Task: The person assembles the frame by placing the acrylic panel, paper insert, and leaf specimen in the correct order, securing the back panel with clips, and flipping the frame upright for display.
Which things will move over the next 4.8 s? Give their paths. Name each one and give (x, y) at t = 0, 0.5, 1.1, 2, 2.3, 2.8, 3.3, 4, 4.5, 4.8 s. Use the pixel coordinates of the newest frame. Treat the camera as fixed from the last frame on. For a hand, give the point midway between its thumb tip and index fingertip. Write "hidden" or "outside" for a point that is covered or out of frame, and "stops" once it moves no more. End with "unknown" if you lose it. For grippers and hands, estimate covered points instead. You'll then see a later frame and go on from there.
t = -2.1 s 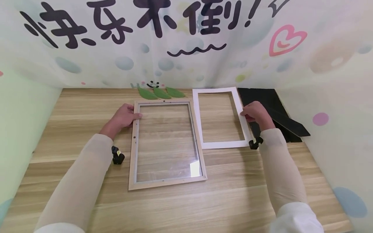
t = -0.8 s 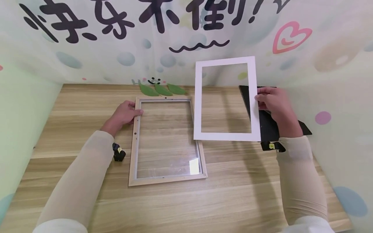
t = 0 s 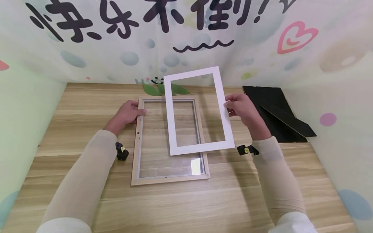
white paper mat insert: (198, 111) (188, 125) (177, 133) (170, 137) stops
right hand: (223, 103) (213, 113) (203, 121) (196, 128) (197, 128) (197, 130) (196, 130) (196, 130) (192, 119) (190, 105)

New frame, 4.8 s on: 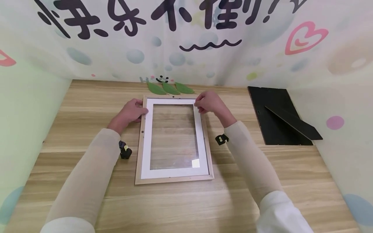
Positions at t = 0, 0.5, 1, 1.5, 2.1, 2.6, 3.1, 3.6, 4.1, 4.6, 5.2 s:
green leaf: (184, 89) (184, 89) (184, 89) (184, 89) (188, 90) (192, 88) (191, 93) (185, 100) (181, 108) (175, 114) (171, 117)
right hand: (195, 104) (199, 87) (197, 92) (195, 92) (199, 90) (203, 89) (202, 94) (199, 101) (194, 107) (188, 112) (185, 114)

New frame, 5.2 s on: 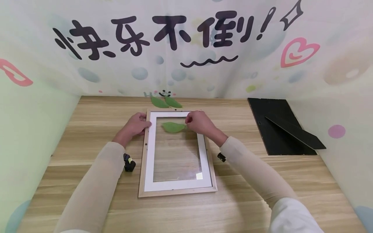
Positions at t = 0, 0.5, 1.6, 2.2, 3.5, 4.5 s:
right hand: (187, 124) (186, 128) (179, 138) (172, 142) (172, 140) (179, 102)

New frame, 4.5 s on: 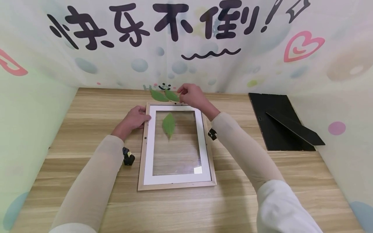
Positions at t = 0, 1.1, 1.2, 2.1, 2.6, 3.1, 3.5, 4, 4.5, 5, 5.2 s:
green leaf: (173, 96) (173, 96) (174, 96) (173, 96) (175, 95) (180, 98) (183, 102) (185, 111) (186, 116) (187, 120) (187, 121)
right hand: (179, 96) (185, 96) (185, 96) (183, 98) (186, 96) (192, 99) (195, 104) (199, 111) (199, 116) (199, 120) (198, 123)

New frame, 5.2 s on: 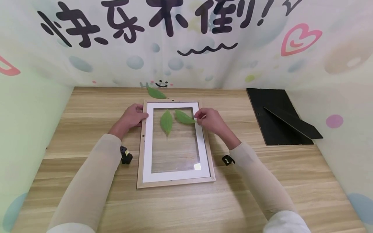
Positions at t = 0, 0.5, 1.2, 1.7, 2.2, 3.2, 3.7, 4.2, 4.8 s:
green leaf: (184, 118) (183, 119) (182, 119) (183, 118) (183, 119) (176, 120) (180, 120) (185, 118) (181, 119)
right hand: (196, 120) (192, 124) (187, 129) (185, 130) (185, 130) (183, 131) (187, 131) (186, 131) (183, 130)

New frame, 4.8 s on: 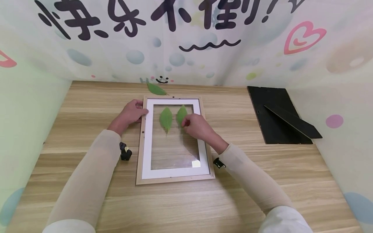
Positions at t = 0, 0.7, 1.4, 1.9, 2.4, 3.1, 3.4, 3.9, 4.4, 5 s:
green leaf: (156, 89) (156, 89) (156, 89) (156, 89) (156, 89) (156, 90) (156, 90) (158, 91) (157, 89) (163, 94)
right hand: (183, 128) (184, 122) (179, 95) (172, 88) (170, 88) (168, 92) (166, 93) (166, 93) (166, 90) (172, 95)

